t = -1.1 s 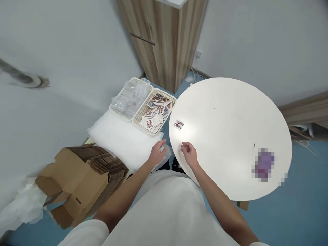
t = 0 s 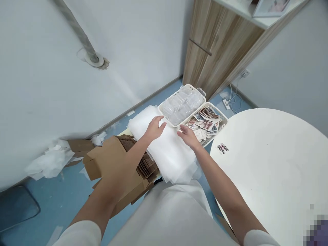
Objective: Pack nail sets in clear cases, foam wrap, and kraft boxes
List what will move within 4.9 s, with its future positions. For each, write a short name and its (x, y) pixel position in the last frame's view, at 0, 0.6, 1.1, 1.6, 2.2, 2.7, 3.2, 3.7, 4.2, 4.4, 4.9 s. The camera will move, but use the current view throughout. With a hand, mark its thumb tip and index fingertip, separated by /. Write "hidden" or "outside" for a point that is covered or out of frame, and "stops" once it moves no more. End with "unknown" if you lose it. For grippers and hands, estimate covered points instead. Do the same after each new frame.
clear hinged plastic case: hidden (171, 111) (176, 113) (193, 159) (240, 205) (257, 210) (277, 226) (294, 237) (301, 244) outside (309, 245)
left hand: (166, 123)/(165, 117) (166, 105)/(167, 100) (171, 114)/(169, 109) (189, 156)/(183, 141) (244, 203)/(237, 176) (255, 209)/(246, 198) (264, 233)/(275, 204) outside/(295, 223) outside/(300, 227) outside/(301, 229) (296, 245)/(289, 225)
right hand: (177, 132)/(179, 125) (172, 110)/(175, 106) (182, 119)/(184, 114) (207, 168)/(211, 159) (257, 214)/(251, 203) (274, 230)/(270, 219) (287, 245)/(283, 240) outside/(306, 244) outside outside outside

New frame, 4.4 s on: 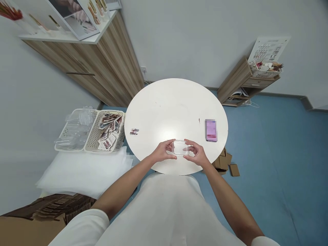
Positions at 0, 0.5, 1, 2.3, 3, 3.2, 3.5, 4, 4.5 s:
clear hinged plastic case: (180, 148) (179, 145) (176, 143) (176, 140) stops
left hand: (177, 159)/(177, 140) (172, 152)/(172, 144) (170, 156)/(170, 151) (171, 152)/(171, 146) (167, 155)/(166, 148) (154, 154)/(154, 148) (128, 140)/(129, 132) (132, 137)/(134, 129) (133, 138)/(134, 129)
right hand: (185, 158)/(185, 144) (186, 153)/(185, 142) (187, 142)/(183, 142) (180, 152)/(179, 147) (181, 152)/(186, 145) (183, 152)/(189, 146) (149, 145)/(151, 137) (138, 137)/(140, 129) (139, 137)/(140, 129)

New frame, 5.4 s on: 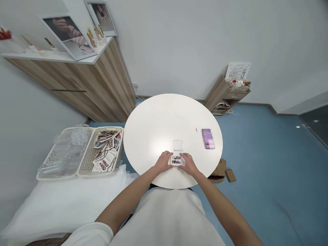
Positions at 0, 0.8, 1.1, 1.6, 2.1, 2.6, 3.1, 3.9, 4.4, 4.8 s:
white card of dark press-on nails: (176, 160) (179, 156) (179, 156) (179, 157) (178, 163) (177, 168) (178, 167) (193, 158) (191, 157) (176, 155)
clear hinged plastic case: (177, 150) (179, 151) (179, 151) (179, 152) (178, 158) (178, 162) (178, 166) (193, 158) (191, 157) (176, 154)
left hand: (172, 167)/(174, 155) (175, 163)/(175, 152) (175, 162)/(173, 152) (174, 159)/(173, 153) (172, 164)/(171, 157) (170, 167)/(170, 161) (170, 164)/(171, 161) (188, 163)/(189, 160) (186, 162)/(182, 158) (174, 164)/(169, 155)
right hand: (179, 167)/(179, 154) (182, 162)/(180, 151) (183, 163)/(183, 151) (184, 161)/(184, 153) (186, 157)/(182, 155) (185, 159)/(183, 154) (186, 162)/(182, 158) (200, 161)/(199, 157) (198, 160)/(197, 158) (181, 157)/(181, 154)

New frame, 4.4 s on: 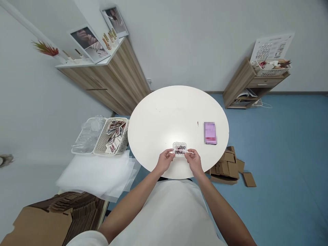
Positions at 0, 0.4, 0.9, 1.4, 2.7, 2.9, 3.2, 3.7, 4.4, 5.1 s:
white card of dark press-on nails: (180, 150) (167, 146) (138, 138) (137, 135) stops
clear hinged plastic case: (180, 149) (167, 146) (138, 138) (136, 135) stops
left hand: (174, 154)/(174, 150) (164, 155)/(162, 146) (139, 144)/(136, 139) (136, 142)/(134, 135) (118, 171)/(117, 166) (107, 178)/(105, 174) (102, 179)/(102, 176) (100, 169)/(103, 169) (94, 173)/(98, 173) (94, 177)/(92, 177)
right hand: (186, 153)/(188, 151) (172, 148)/(174, 146) (143, 141)/(145, 138) (141, 138)/(144, 135) (138, 158)/(139, 155) (122, 162)/(123, 158) (106, 173)/(106, 167) (108, 169)/(105, 161) (96, 173)/(95, 167) (100, 163)/(92, 163)

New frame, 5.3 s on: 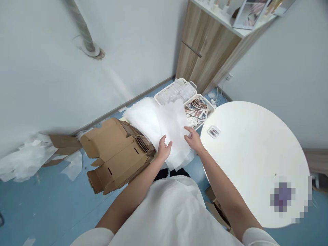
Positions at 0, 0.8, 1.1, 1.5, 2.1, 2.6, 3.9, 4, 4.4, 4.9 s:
white card of dark press-on nails: (213, 133) (213, 133) (213, 133) (213, 133) (213, 133) (213, 133) (233, 183) (232, 183) (230, 182) (230, 180)
clear hinged plastic case: (213, 133) (213, 133) (213, 133) (213, 133) (213, 133) (213, 133) (233, 183) (232, 183) (230, 180) (230, 180)
white foam wrap sheet: (174, 133) (233, 160) (233, 168) (234, 171) stops
left hand: (171, 143)/(166, 136) (221, 162)/(218, 157) (222, 165)/(220, 160) (225, 177)/(228, 170) (224, 177)/(226, 168) (209, 138)/(207, 128) (223, 184)/(227, 181) (223, 184)/(227, 181) (223, 185)/(228, 181) (223, 181)/(232, 179)
right hand: (186, 137)/(184, 129) (246, 183)/(248, 176) (243, 190)/(244, 181) (240, 190)/(239, 180) (240, 189)/(238, 178) (220, 148)/(222, 141) (235, 194)/(233, 187) (232, 193)/(233, 186) (226, 188)/(228, 178) (228, 187)/(228, 179)

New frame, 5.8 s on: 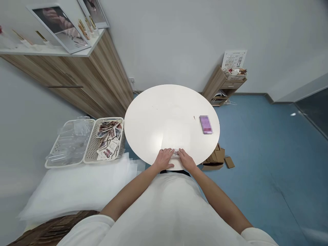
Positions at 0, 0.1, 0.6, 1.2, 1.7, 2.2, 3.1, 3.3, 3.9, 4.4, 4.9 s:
clear hinged plastic case: (175, 153) (176, 153) (178, 152) (176, 145) (176, 147) (176, 147) (173, 147) (171, 144) (174, 143) (174, 144) (174, 146)
left hand: (172, 163)/(175, 152) (172, 159)/(175, 154) (172, 153)/(175, 152) (171, 143)/(171, 146) (169, 143)/(171, 140) (173, 153)/(175, 145) (169, 149)/(170, 146) (164, 142)/(163, 143) (165, 142)/(164, 135) (173, 154)/(176, 145) (175, 157)/(178, 148)
right hand: (181, 158)/(176, 152) (181, 158)/(176, 152) (184, 154)/(181, 150) (183, 144)/(179, 142) (185, 146)/(181, 143) (179, 154)/(179, 147) (178, 146)/(178, 146) (179, 142)/(179, 142) (184, 144)/(186, 139) (181, 144)/(183, 142) (180, 145)/(180, 144)

